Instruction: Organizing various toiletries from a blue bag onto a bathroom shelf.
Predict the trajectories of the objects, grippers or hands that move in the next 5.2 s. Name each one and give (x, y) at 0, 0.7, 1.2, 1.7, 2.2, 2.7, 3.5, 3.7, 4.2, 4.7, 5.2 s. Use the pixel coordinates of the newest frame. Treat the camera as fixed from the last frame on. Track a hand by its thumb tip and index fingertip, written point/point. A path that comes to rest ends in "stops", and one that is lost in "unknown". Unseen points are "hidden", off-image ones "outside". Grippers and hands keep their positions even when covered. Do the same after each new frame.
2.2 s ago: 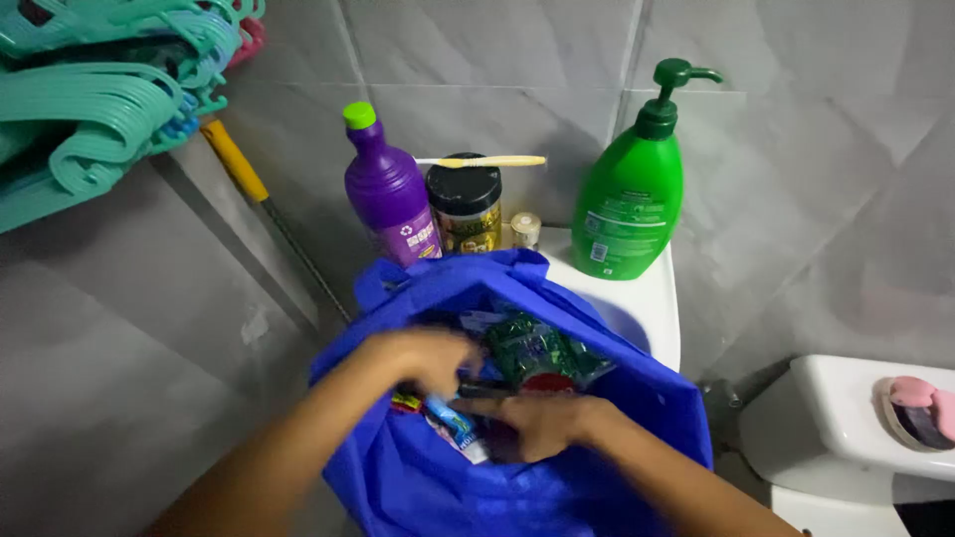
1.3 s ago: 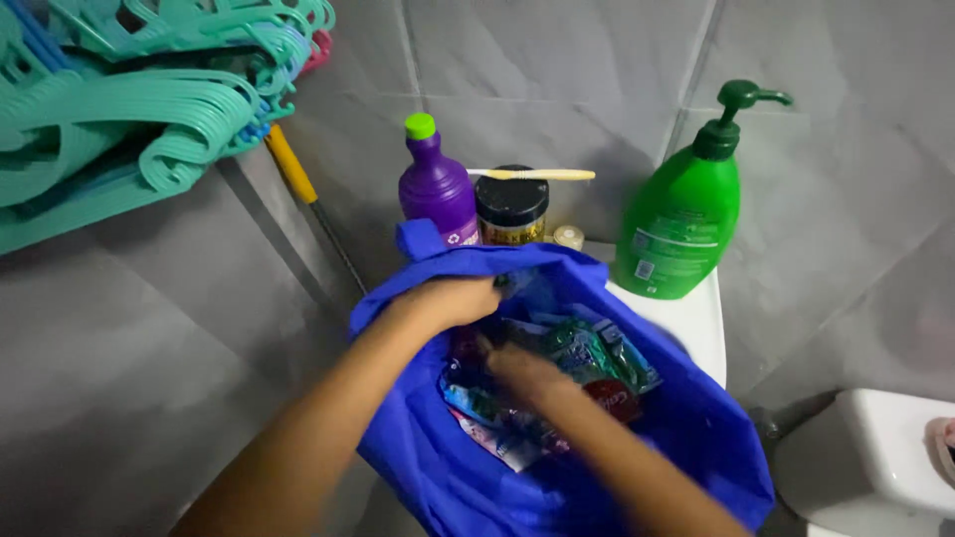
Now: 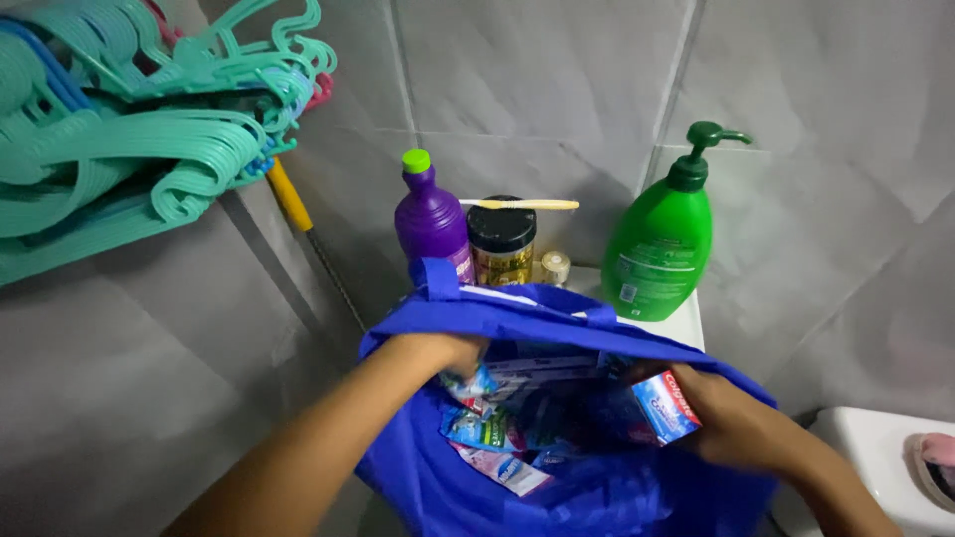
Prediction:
blue fabric tote bag: (560, 425) (566, 421) (545, 324) stops
Colgate toothpaste box: (657, 409) (564, 417) (520, 387) (520, 387) hidden hidden hidden hidden hidden hidden hidden
Palmolive sachet with pink top: (472, 388) (469, 382) (439, 414) (438, 403) (339, 356) outside outside outside outside outside outside
Palmolive sachet with pink top: (482, 428) (482, 428) (485, 429) (487, 429) (403, 383) outside outside outside outside outside outside
left hand: (466, 373)/(474, 343) (477, 371)/(496, 335) (450, 410)/(452, 387) (439, 354)/(443, 373) (330, 298)/(382, 312) outside outside outside outside outside outside
right hand: (675, 430)/(636, 376) (607, 444)/(561, 388) (505, 436)/(483, 411) (517, 418)/(499, 396) (493, 392)/(483, 364) (76, 16)/outside outside outside outside outside (256, 53)/(238, 17)

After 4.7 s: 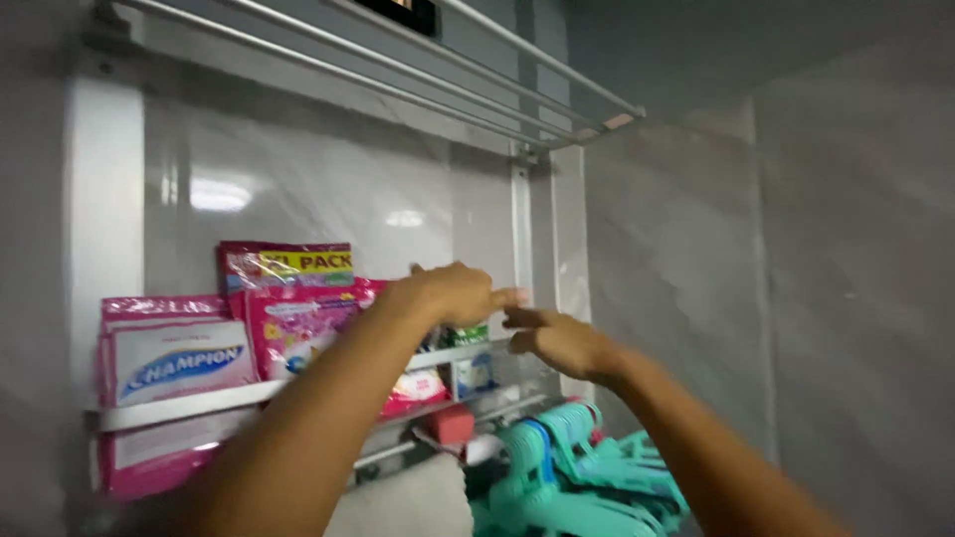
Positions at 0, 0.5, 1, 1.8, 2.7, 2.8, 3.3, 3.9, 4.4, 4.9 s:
Palmolive sachet with pink top: hidden hidden hidden outside outside outside outside outside outside (617, 410)
Palmolive sachet with pink top: hidden hidden hidden hidden hidden hidden hidden outside outside (630, 413)
left hand: (523, 294)/(483, 303) outside outside outside outside outside outside outside unknown
right hand: (512, 341)/(502, 321) outside unknown

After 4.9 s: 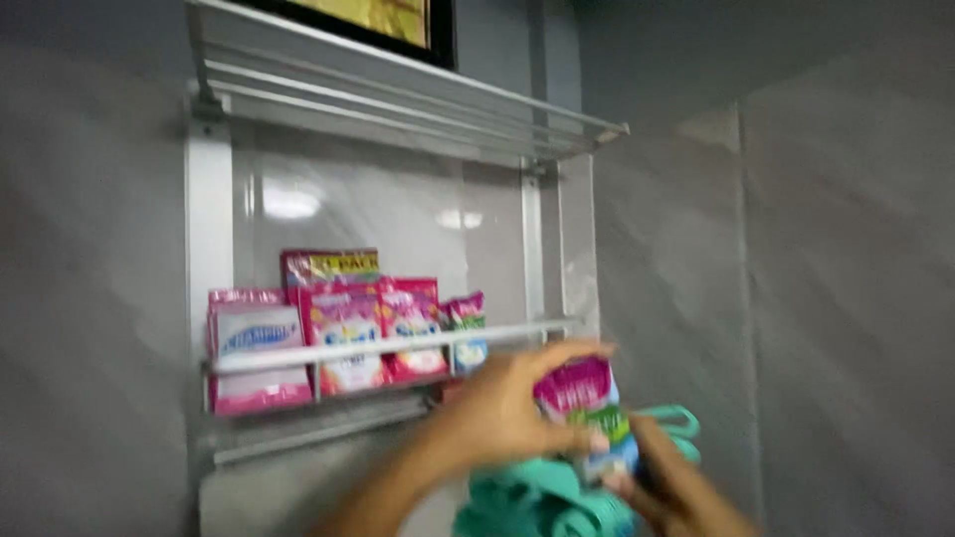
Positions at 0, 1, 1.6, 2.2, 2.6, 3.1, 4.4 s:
Palmolive sachet with pink top: (588, 418) (472, 326) (469, 332) hidden hidden hidden hidden
Palmolive sachet with pink top: (600, 421) (474, 326) (472, 333) hidden hidden hidden hidden
left hand: (596, 450)/(598, 348) (467, 285)/(458, 293) (495, 242)/(494, 240) outside outside outside outside
right hand: outside/(613, 481) (495, 317)/(485, 321) (545, 304)/(525, 284) outside outside outside outside

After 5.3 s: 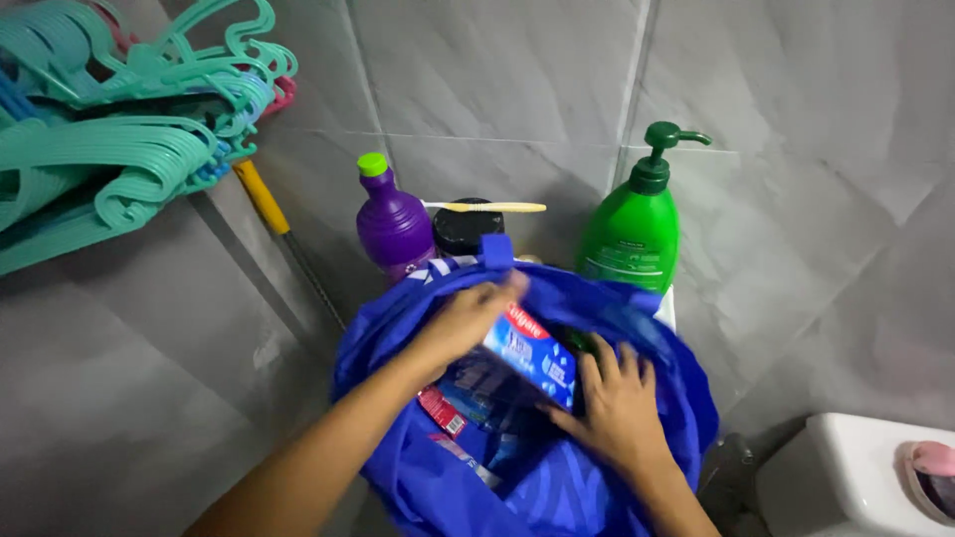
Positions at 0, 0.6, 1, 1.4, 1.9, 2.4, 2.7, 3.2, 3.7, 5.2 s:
blue fabric tote bag: (522, 410) (510, 419) (508, 418) (506, 416) (480, 428) stops
Palmolive sachet with pink top: (467, 406) (467, 406) (466, 452) (468, 409) (419, 388) (355, 397) (354, 409) (265, 369) outside hidden
Palmolive sachet with pink top: hidden hidden hidden hidden hidden hidden hidden (431, 371) (184, 151) outside
shiny green and red sachet pack: (579, 346) (543, 396) (518, 432) (493, 468) stops
left hand: (520, 292)/(513, 317) (461, 409)/(451, 350) (439, 467)/(444, 446) (455, 413)/(450, 397) (411, 401)/(406, 375) (374, 402)/(361, 389) (375, 416)/(339, 377) (269, 380)/(235, 329) outside unknown
right hand: (549, 416)/(581, 345) (547, 415)/(578, 347) (545, 415)/(575, 349) (542, 416)/(571, 348) (503, 452)/(494, 434) (436, 421)/(439, 405) (442, 430)/(444, 412) (472, 341)/(450, 309) (250, 143)/(267, 87) outside

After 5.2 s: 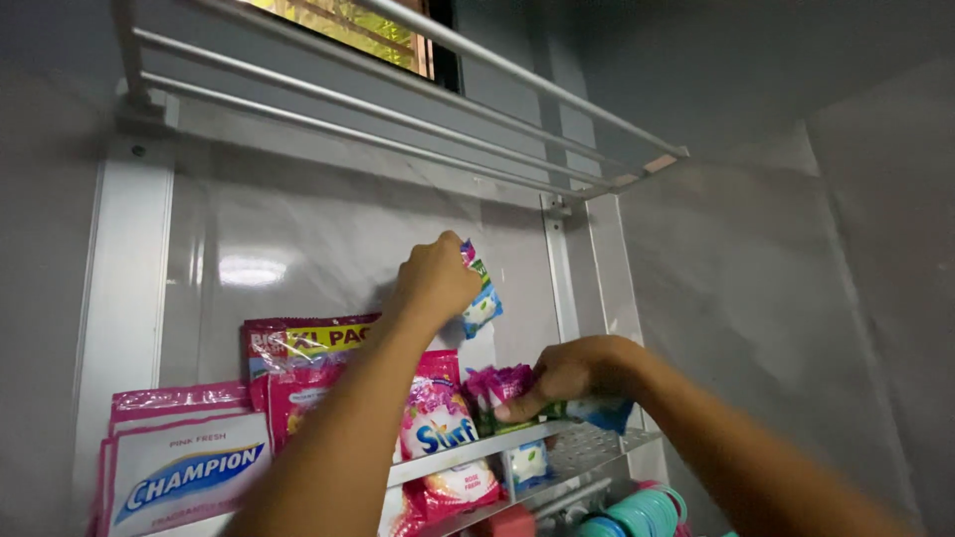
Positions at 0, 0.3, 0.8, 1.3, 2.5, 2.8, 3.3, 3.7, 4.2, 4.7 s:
Palmolive sachet with pink top: (512, 425) (501, 426) (496, 454) hidden hidden hidden hidden hidden hidden hidden
Palmolive sachet with pink top: (476, 291) (474, 289) (505, 388) (513, 434) hidden hidden hidden hidden hidden hidden
Palmolive sachet with pink top: (585, 406) (577, 406) (618, 390) (612, 375) (499, 429) (500, 420) (500, 420) hidden hidden hidden
left hand: (464, 273)/(454, 253) (462, 274)/(450, 255) (506, 352)/(499, 356) (537, 400)/(539, 361) (513, 410)/(522, 372) (520, 370)/(522, 348) outside unknown
right hand: (502, 421)/(536, 424) (501, 424)/(525, 421) (550, 406)/(551, 392) (546, 334)/(561, 342) (519, 411)/(513, 375) (555, 363)/(560, 338) outside unknown

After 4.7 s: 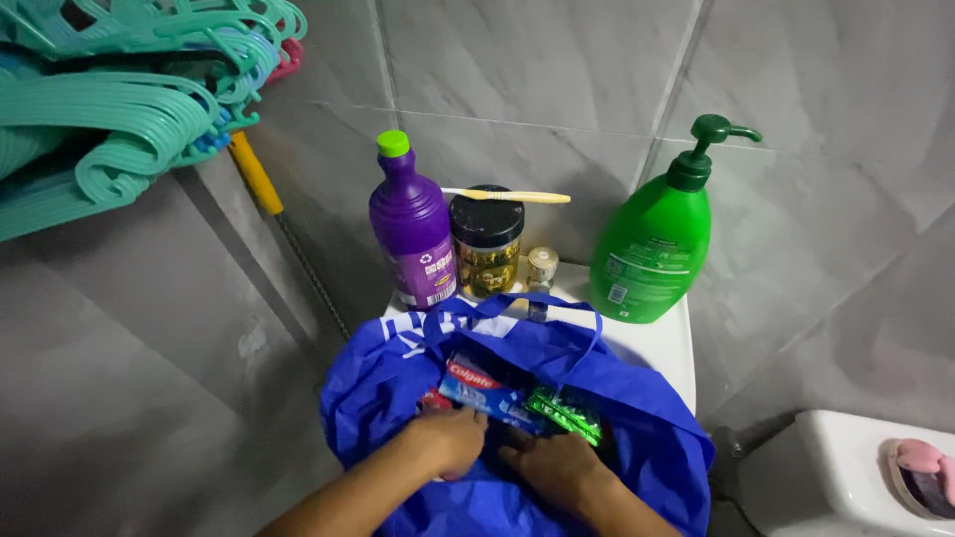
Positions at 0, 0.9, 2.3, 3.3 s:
blue and red wrapped packet: hidden (587, 420) (578, 435) (675, 405)
light blue wrapped packet: hidden hidden (607, 391) (635, 368)
left hand: (457, 452)/(469, 423) (505, 434)/(499, 434) (569, 393)/(561, 386) (467, 393)/(468, 342)
right hand: (532, 464)/(505, 447) (601, 439)/(609, 387) (622, 394)/(576, 388) (672, 360)/(637, 358)

